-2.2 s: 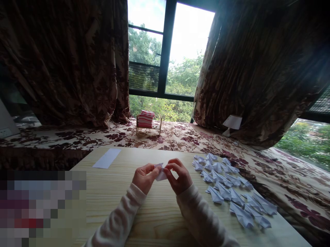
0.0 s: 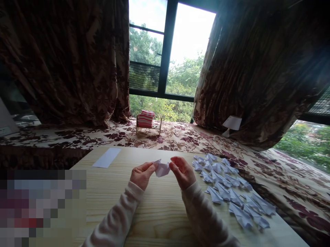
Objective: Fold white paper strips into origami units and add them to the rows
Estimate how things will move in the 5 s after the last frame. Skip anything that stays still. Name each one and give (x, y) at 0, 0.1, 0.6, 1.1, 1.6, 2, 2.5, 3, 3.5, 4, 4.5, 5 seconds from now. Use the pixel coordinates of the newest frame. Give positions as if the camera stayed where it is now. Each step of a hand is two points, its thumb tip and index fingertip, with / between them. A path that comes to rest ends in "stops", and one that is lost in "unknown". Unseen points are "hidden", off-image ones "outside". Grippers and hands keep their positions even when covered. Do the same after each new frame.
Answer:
white folded origami unit: (162, 169) (162, 169) (163, 175) (159, 167) (160, 166) (162, 167) (164, 167) (161, 168) (160, 161) (165, 163) stops
left hand: (159, 165)/(160, 163) (159, 165)/(159, 163) (162, 167)/(162, 168) (155, 163)/(154, 166) (156, 165)/(156, 168) (160, 167)/(159, 169) (164, 172)/(165, 172) (160, 171)/(159, 176) (159, 166)/(159, 166) (163, 169)/(163, 168) (163, 170)/(163, 170) (163, 170)/(162, 171)
right hand: (170, 164)/(170, 161) (169, 164)/(169, 164) (168, 167)/(166, 171) (163, 175)/(165, 159) (163, 172)/(160, 172) (165, 169)/(163, 170) (167, 170)/(165, 171) (169, 170)/(166, 169) (166, 166)/(165, 170) (164, 165)/(164, 168) (166, 164)/(166, 169) (168, 164)/(168, 168)

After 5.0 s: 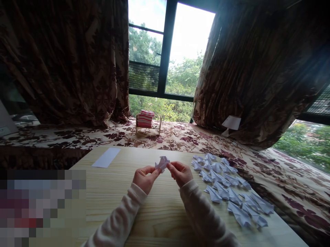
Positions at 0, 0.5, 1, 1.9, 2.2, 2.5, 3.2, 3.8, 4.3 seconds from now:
white folded origami unit: (162, 164) (164, 167) (167, 171) (163, 176) (163, 169) (164, 170) (166, 171) (164, 173) (158, 169)
left hand: (163, 170)/(162, 171) (161, 168)/(162, 172) (163, 172)/(164, 178) (159, 168)/(161, 172) (157, 165)/(160, 167) (160, 168)/(161, 167) (157, 164)/(161, 167) (163, 168)/(163, 170) (155, 163)/(155, 163)
right hand: (168, 163)/(167, 167) (172, 161)/(171, 161) (170, 164)/(171, 162) (163, 171)/(164, 174) (166, 168)/(166, 170) (170, 166)/(167, 162) (170, 164)/(168, 167) (165, 164)/(165, 169) (170, 162)/(165, 171)

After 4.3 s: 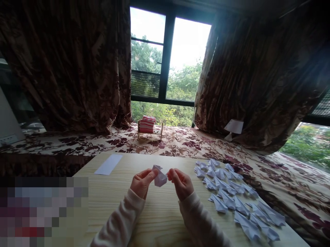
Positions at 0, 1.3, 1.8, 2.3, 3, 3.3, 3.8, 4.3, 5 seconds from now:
white folded origami unit: (160, 176) (209, 188) (206, 188) (203, 188) stops
white paper strip: (109, 164) (109, 164) (109, 164) (115, 161) (165, 178) (161, 186) (159, 183) (159, 183) (160, 177)
left hand: (157, 171)/(157, 170) (160, 174)/(161, 176) (155, 170)/(155, 169) (120, 155)/(119, 152) (158, 169)/(161, 175) (161, 176)/(161, 179) (156, 174)/(160, 178) (157, 176)/(158, 176) (156, 173)/(155, 173)
right hand: (172, 169)/(167, 178) (206, 174)/(207, 172) (195, 194)/(192, 195) (155, 188)/(154, 194) (165, 170)/(164, 172) (163, 175)/(160, 170) (167, 181)/(159, 176) (167, 176)/(161, 170) (166, 172)/(166, 166)

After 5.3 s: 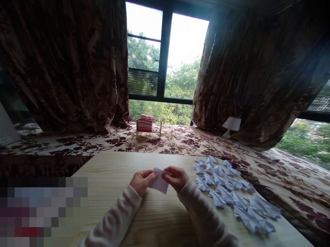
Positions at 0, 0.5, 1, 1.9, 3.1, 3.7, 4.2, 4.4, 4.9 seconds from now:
white paper strip: (159, 180) (160, 172) (163, 174) (163, 179) (163, 165) (152, 158) (164, 173) (163, 177) (163, 176)
left hand: (159, 174)/(159, 173) (157, 170)/(158, 167) (159, 171)/(160, 168) (156, 170)/(156, 173) (157, 171)/(157, 174) (144, 163)/(142, 168) (158, 172)/(157, 179) (157, 173)/(156, 180) (155, 175)/(157, 181)
right hand: (162, 174)/(162, 173) (165, 169)/(166, 170) (165, 167)/(165, 168) (165, 167)/(164, 172) (159, 173)/(161, 179) (175, 160)/(173, 166) (165, 173)/(162, 171) (165, 176)/(159, 171) (166, 178)/(159, 173)

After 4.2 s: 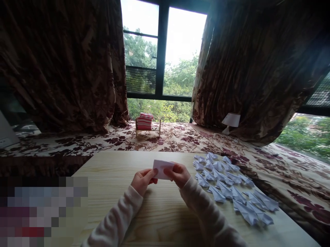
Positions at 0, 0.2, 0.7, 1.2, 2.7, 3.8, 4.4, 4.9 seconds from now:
white paper strip: (163, 170) (162, 175) (162, 174) (163, 175) (161, 175) (163, 177) (160, 169) (160, 168)
left hand: (157, 169)/(157, 177) (157, 171)/(156, 178) (155, 172)/(156, 178) (158, 172)/(159, 173) (156, 169)/(159, 173) (160, 172)/(164, 178) (157, 170)/(158, 168) (160, 171)/(160, 170)
right hand: (164, 170)/(161, 169) (164, 173)/(159, 168) (165, 175)/(158, 170) (164, 171)/(159, 168) (165, 177)/(157, 174) (165, 171)/(167, 175) (163, 169)/(162, 168) (164, 167)/(165, 165)

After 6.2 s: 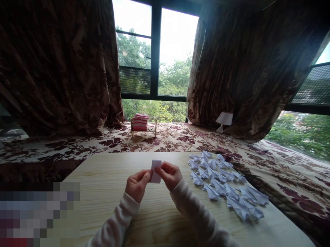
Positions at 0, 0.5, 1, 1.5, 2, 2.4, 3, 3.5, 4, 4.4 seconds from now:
white paper strip: (156, 172) (157, 178) (160, 172) (156, 180) (147, 167) (153, 172) (152, 172) (152, 172) (152, 175) (150, 169)
left hand: (152, 172)/(155, 171) (156, 175)/(160, 178) (152, 170)/(156, 173) (155, 175)/(155, 185) (146, 166)/(148, 170) (152, 170)/(154, 172) (152, 170)/(154, 172) (152, 171)/(153, 173) (153, 172)/(153, 176) (149, 166)/(151, 173)
right hand: (155, 169)/(157, 172) (153, 171)/(155, 176) (161, 163)/(162, 167) (152, 171)/(153, 175) (165, 159)/(163, 162) (160, 163)/(157, 162) (159, 163)/(157, 160) (159, 163)/(157, 161) (157, 169)/(155, 162) (158, 166)/(157, 167)

